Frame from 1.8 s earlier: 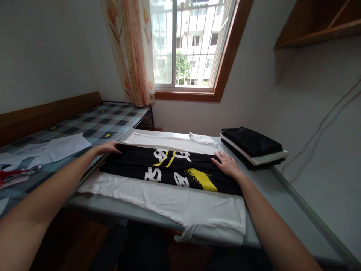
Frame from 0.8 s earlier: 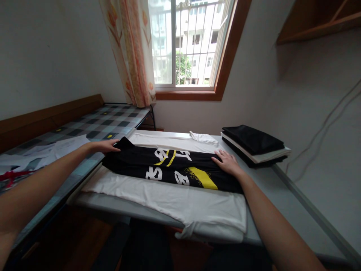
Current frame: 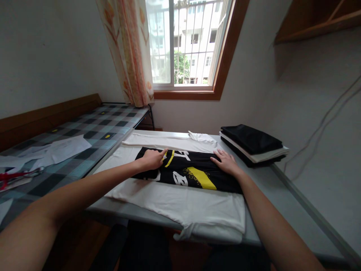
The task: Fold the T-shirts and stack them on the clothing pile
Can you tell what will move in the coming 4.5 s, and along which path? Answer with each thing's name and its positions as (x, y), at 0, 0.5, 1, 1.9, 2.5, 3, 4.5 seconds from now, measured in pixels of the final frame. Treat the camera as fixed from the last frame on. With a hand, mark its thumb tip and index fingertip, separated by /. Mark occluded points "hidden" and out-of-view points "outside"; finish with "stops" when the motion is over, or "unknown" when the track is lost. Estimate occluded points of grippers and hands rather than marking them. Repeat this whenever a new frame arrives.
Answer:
left hand: (161, 161)/(166, 149) (162, 151)/(164, 144) (165, 172)/(164, 165) (157, 171)/(157, 172) (166, 163)/(168, 161) (169, 171)/(172, 159) (171, 163)/(173, 157)

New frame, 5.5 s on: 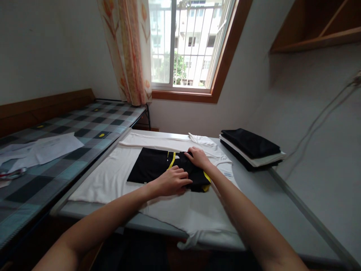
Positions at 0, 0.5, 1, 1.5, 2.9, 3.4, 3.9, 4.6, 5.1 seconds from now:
black T-shirt with white and yellow print: (169, 166) (167, 166) (166, 166) (167, 166) (170, 170) (170, 169) (176, 158) stops
left hand: (186, 187)/(192, 183) (176, 182)/(177, 181) (177, 178)/(180, 178) (184, 181)/(185, 178) (149, 158)/(147, 153) (147, 161)/(151, 148) (157, 153)/(155, 146) (166, 167)/(172, 156) (169, 163)/(174, 155)
right hand: (185, 153)/(187, 154) (180, 150)/(182, 150) (196, 183)/(190, 169) (198, 179)/(195, 176) (198, 160)/(200, 158) (197, 156)/(195, 155) (197, 150)/(200, 144) (182, 165)/(182, 153) (180, 167)/(180, 156)

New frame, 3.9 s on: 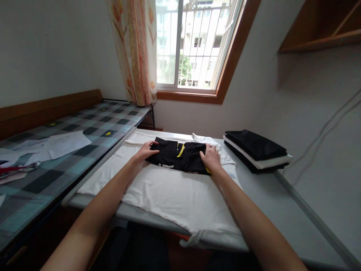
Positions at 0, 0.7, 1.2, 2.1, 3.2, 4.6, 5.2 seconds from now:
black T-shirt with white and yellow print: (179, 157) (179, 155) (179, 155) (179, 155) (180, 156) (179, 156) (193, 156)
left hand: (161, 151)/(159, 145) (169, 166)/(175, 155) (172, 161)/(177, 154) (176, 155)/(178, 152) (180, 142)/(181, 141) (158, 144)/(156, 147) (173, 147)/(168, 146)
right hand: (200, 150)/(204, 144) (184, 164)/(185, 152) (183, 166)/(183, 155) (180, 166)/(181, 156) (182, 163)/(182, 155) (205, 153)/(206, 156) (219, 148)/(220, 148)

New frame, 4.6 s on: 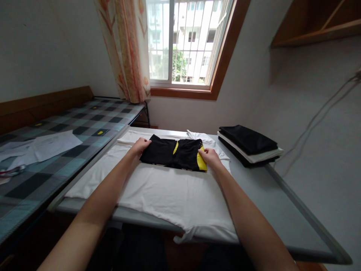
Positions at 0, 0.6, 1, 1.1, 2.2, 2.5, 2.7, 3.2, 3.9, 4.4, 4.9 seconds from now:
black T-shirt with white and yellow print: (174, 154) (188, 154) (183, 154) (174, 153) (183, 116) (180, 149) stops
left hand: (152, 142)/(149, 146) (167, 145)/(162, 144) (168, 143)/(163, 144) (165, 138)/(163, 145) (173, 124)/(180, 118) (177, 162)/(181, 155) (171, 156)/(170, 153) (161, 156)/(166, 156) (160, 160)/(163, 161) (174, 163)/(173, 160) (173, 158)/(171, 156)
right hand: (199, 150)/(201, 153) (212, 145)/(214, 144) (193, 135)/(196, 135) (173, 135)/(175, 135) (200, 145)/(199, 144) (200, 145)/(199, 147) (194, 150)/(194, 153) (194, 149)/(199, 157) (193, 157)/(196, 163) (182, 156)/(182, 155) (181, 156)/(183, 160)

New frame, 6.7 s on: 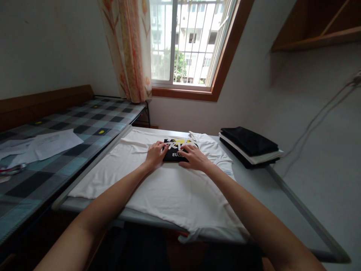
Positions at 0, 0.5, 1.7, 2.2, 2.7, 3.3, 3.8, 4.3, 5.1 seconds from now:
black T-shirt with white and yellow print: (178, 149) (179, 147) (177, 144) (209, 137) (252, 139) stops
white T-shirt: (169, 179) (169, 179) (169, 179) (169, 179) (169, 179) (169, 179) (171, 174) (174, 162) (174, 160)
left hand: (168, 146)/(168, 148) (173, 161)/(174, 157) (169, 148)/(173, 143) (162, 146)/(164, 145) (164, 152)/(166, 149) (166, 153)/(165, 144) (169, 153)/(164, 143) (169, 143)/(165, 135) (164, 136)/(162, 133)
right hand: (180, 163)/(177, 154) (179, 162)/(175, 157) (183, 144)/(179, 142) (213, 122)/(210, 120) (242, 132)/(239, 133) (220, 148)/(221, 142) unknown

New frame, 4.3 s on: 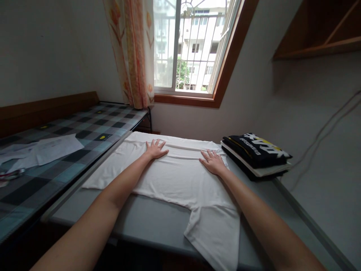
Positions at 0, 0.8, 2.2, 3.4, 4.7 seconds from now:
white T-shirt: (173, 171) (174, 169) (172, 159) stops
left hand: (169, 151)/(165, 142) (164, 143)/(162, 140) (150, 153)/(144, 148) (146, 152)/(141, 147) (160, 164)/(163, 157)
right hand: (200, 159)/(202, 151) (189, 165)/(193, 157) (202, 163)/(206, 159) (201, 166)/(204, 159) (197, 169)/(199, 160)

